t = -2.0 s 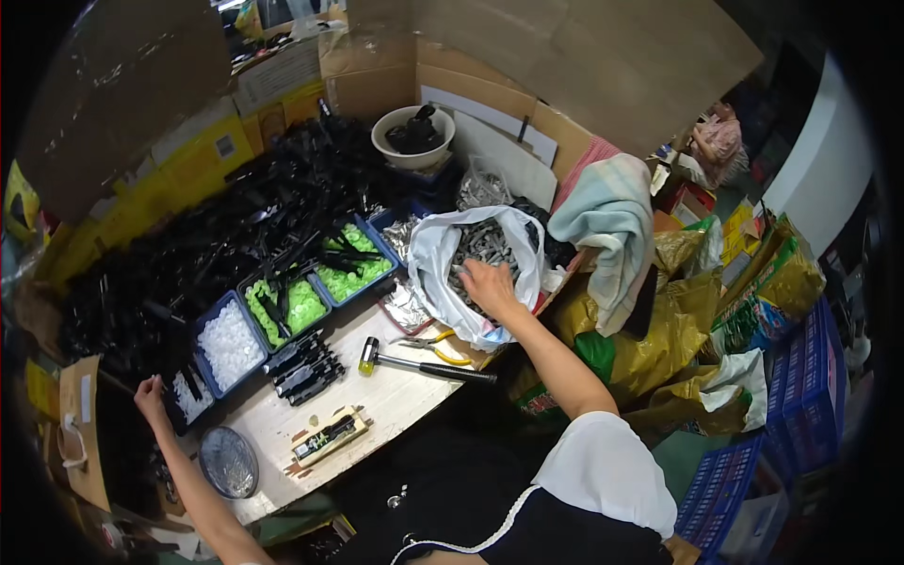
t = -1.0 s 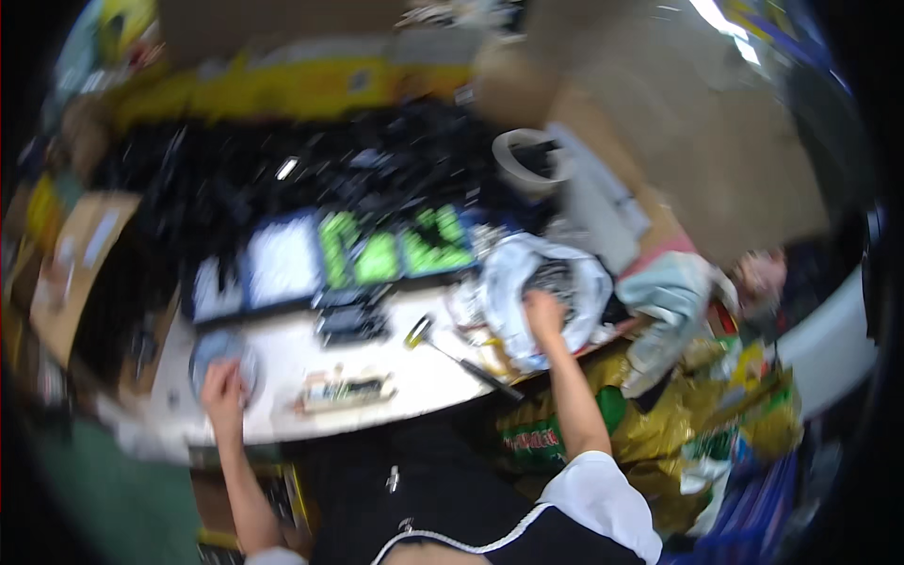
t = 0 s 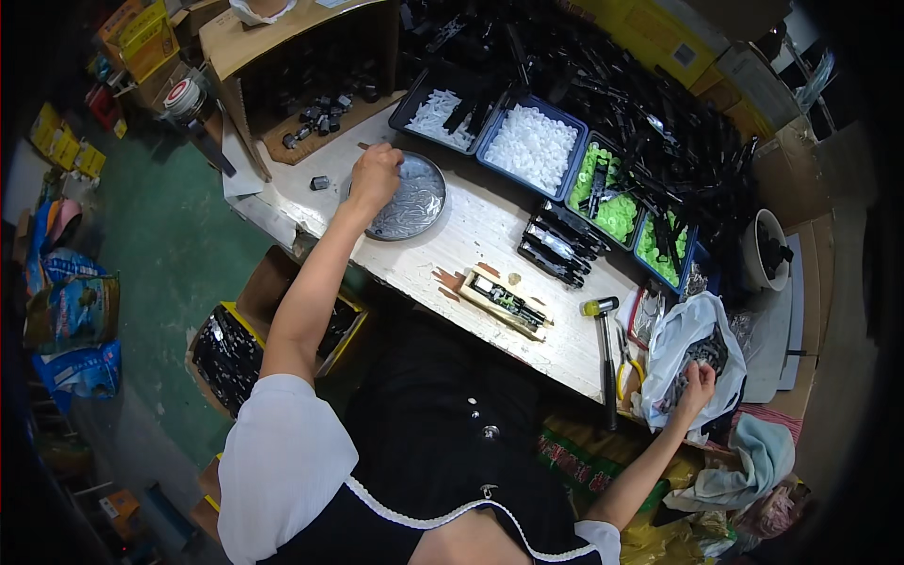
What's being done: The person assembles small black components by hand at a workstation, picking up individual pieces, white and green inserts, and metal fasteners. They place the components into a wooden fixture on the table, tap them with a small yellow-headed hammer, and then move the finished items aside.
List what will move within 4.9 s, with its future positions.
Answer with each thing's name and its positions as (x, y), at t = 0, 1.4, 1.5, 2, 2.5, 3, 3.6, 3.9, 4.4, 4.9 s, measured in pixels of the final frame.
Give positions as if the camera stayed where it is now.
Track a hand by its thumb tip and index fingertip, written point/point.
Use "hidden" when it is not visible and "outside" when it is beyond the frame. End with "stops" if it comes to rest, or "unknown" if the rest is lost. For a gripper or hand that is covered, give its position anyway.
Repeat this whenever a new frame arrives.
small gray plastic cylinder: (698, 366) (611, 338) (590, 332) (580, 323) (549, 331) (558, 333) (552, 332) (555, 338) (555, 345) (556, 345)
small white plastic plunger: hidden (572, 314) (571, 317) (565, 313) (541, 327) hidden hidden hidden hidden hidden
left hand: (392, 169)/(398, 166) (561, 312)/(567, 302) (560, 314)/(566, 305) (558, 312)/(561, 306) (530, 324)/(536, 325) (541, 331)/(548, 332) (535, 331)/(540, 326) (539, 334)/(544, 330) (539, 341)/(546, 336) (540, 344)/(547, 340)
right hand: (695, 361)/(697, 363) (613, 351)/(622, 342) (591, 345)/(601, 333) (582, 336)/(593, 322) (549, 342)/(556, 329) (561, 345)/(562, 334) stops

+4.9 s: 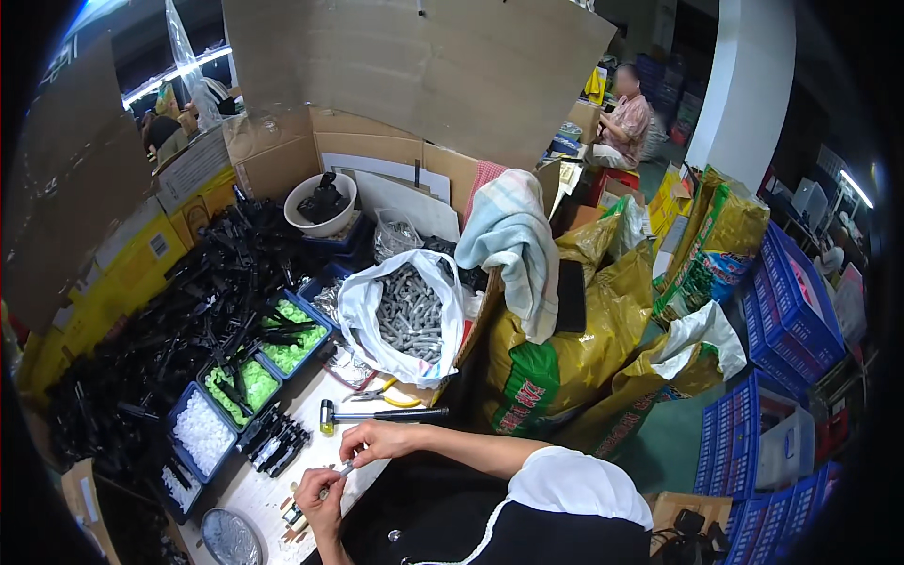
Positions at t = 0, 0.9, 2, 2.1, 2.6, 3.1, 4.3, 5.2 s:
small gray plastic cylinder: (346, 469) (351, 473) (328, 475) (327, 474) (332, 467) (338, 464) (338, 480) (335, 481)
left hand: (344, 481)/(339, 478) (345, 484)/(341, 482) (323, 487)/(319, 486) (322, 488)/(317, 487) (328, 480)/(323, 478) (335, 476)/(331, 473) (330, 484)/(326, 483) (330, 492)/(323, 493)
right hand: (358, 468)/(348, 462) (360, 469)/(350, 464) (340, 469)/(335, 459) (340, 470)/(335, 460) (342, 471)/(334, 459) (349, 466)/(341, 456) (570, 252)/(657, 204) (348, 484)/(339, 473)

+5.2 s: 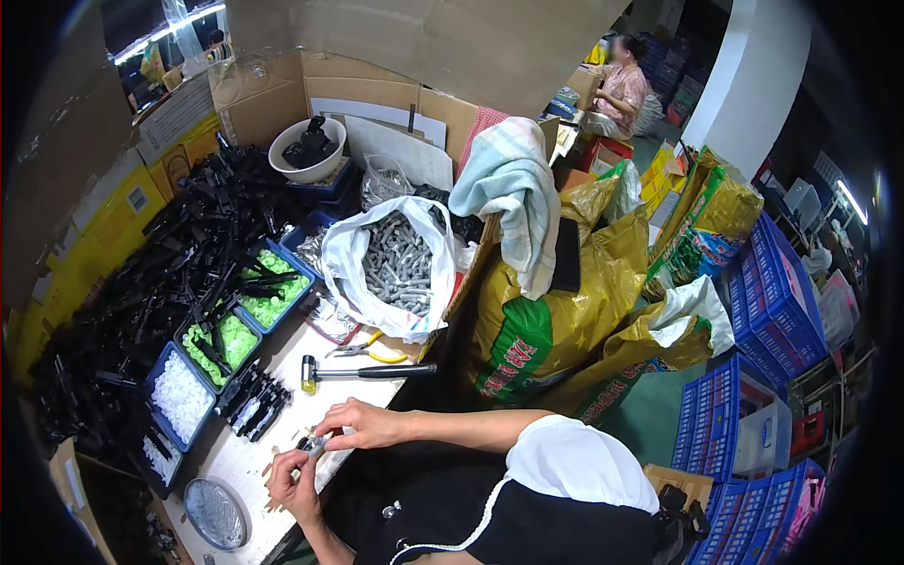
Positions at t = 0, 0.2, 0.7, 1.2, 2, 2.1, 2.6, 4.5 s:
small gray plastic cylinder: (316, 446) (315, 448) (316, 442) (326, 447) (320, 453) (322, 455) (333, 423) (308, 454)
black plastic housing with inserts: (304, 446) (304, 446) (304, 446) (304, 446) (304, 446) (304, 446) (287, 463) (299, 462)
left hand: (312, 458)/(305, 459) (312, 458)/(305, 459) (314, 454)/(310, 455) (321, 458)/(316, 458) (317, 463)/(311, 463) (317, 466)/(312, 465) (288, 480)/(276, 475) (300, 472)/(296, 471)
right hand: (330, 450)/(321, 437) (324, 451)/(315, 438) (324, 443)/(319, 436) (339, 450)/(329, 441) (335, 456)/(324, 447) (336, 460)/(325, 451) (343, 423)/(334, 415) (304, 407)/(292, 414)

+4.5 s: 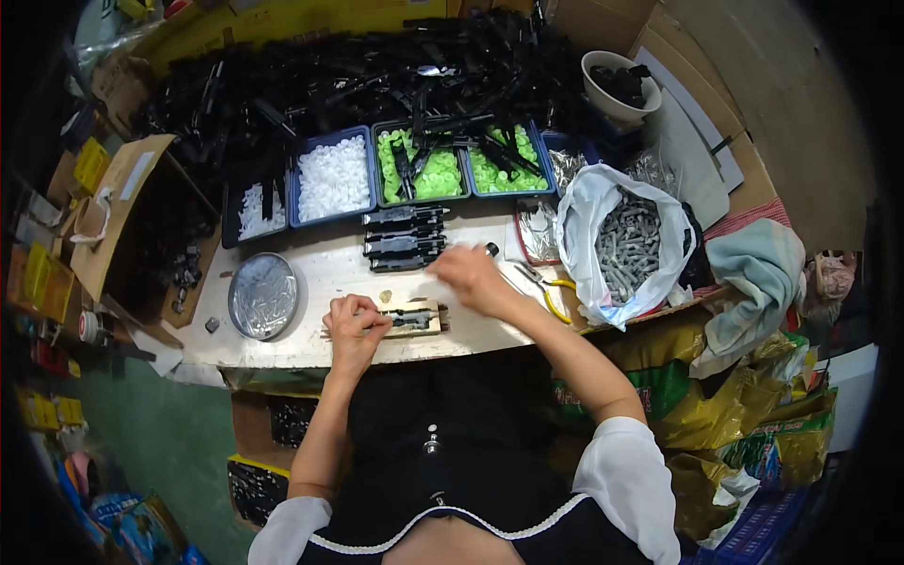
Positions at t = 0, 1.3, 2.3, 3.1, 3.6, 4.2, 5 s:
yellow-headed hammer: (511, 278) (511, 278) (511, 278) (518, 289) (464, 331) (481, 334) (439, 313)
black plastic housing with inserts: (398, 321) (390, 326) (367, 318) (395, 317) (398, 318) (397, 316) (384, 315)
black plastic cover: hidden (456, 252) (366, 316) (393, 315) (397, 316) (397, 314) (383, 313)
left hand: (386, 327)/(384, 324) (413, 318)/(398, 289) (355, 328)/(343, 305) (362, 327)/(375, 309) (358, 331)/(386, 314) (365, 327)/(390, 309) (359, 321)/(363, 277)
right hand: (449, 280)/(433, 277) (486, 232)/(483, 232) (399, 319)/(378, 300) (512, 278)/(511, 264) (444, 318)/(444, 305) (434, 319)/(446, 314) (405, 300)/(412, 293)

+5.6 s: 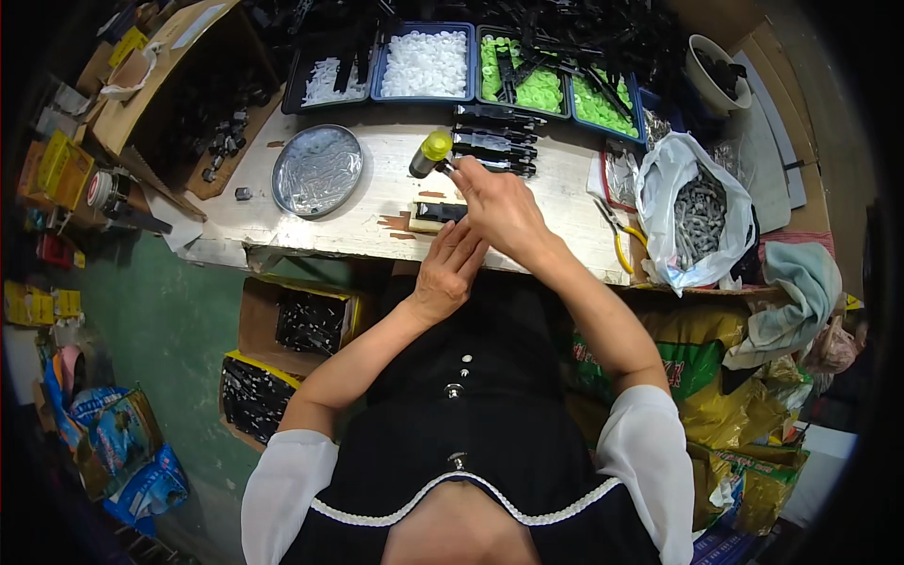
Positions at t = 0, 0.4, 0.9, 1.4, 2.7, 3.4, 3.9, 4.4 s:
yellow-headed hammer: (494, 206) (589, 235) (588, 225) (592, 238) stops
black plastic housing with inserts: (449, 213) (469, 218) (495, 142) (495, 133) stops
black plastic cover: (449, 212) (469, 215) (495, 139) (495, 131) stops
black plastic housing: hidden hidden hidden (505, 93) (468, 222) (458, 215) (462, 216) (444, 216)
small square metal clip: (243, 194) (243, 194) (243, 194) (243, 194) (243, 194) (243, 194) (232, 188) (415, 205)
left hand: (473, 261)/(484, 238) (450, 225)/(455, 206) (483, 145)/(492, 132) (393, 163)/(393, 147) (450, 231)/(458, 197) (378, 208)/(371, 186) (243, 187)/(236, 189) (428, 208)/(422, 205)
right hand: (455, 181)/(465, 183) (561, 206)/(563, 205) (571, 202)/(566, 188) (522, 79)/(512, 61) (503, 228)/(483, 212) (470, 246)/(456, 208) (438, 243)/(422, 216) (470, 204)/(463, 197)

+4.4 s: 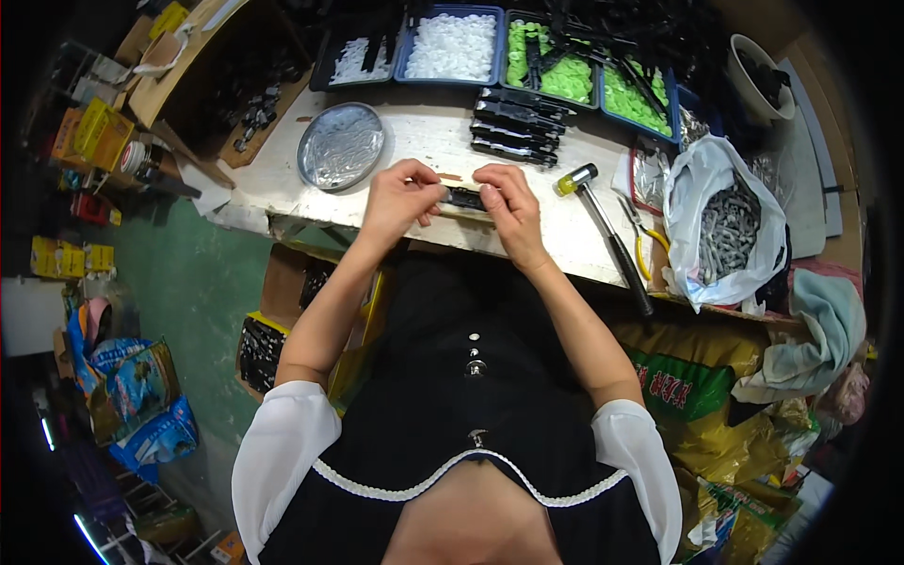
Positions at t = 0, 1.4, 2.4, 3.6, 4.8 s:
small white round insert: hidden hidden (465, 52) (477, 216) (468, 206)
small metal pin: hidden hidden (651, 174) (482, 210) (469, 205)
left hand: (443, 189)/(438, 185) (435, 186)/(425, 182) (469, 60)/(461, 49) (478, 220)/(484, 190) (463, 212)/(472, 199)
right hand: (485, 189)/(479, 181) (562, 158)/(561, 154) (659, 180)/(658, 178) (495, 213)/(491, 206) (475, 209)/(478, 203)

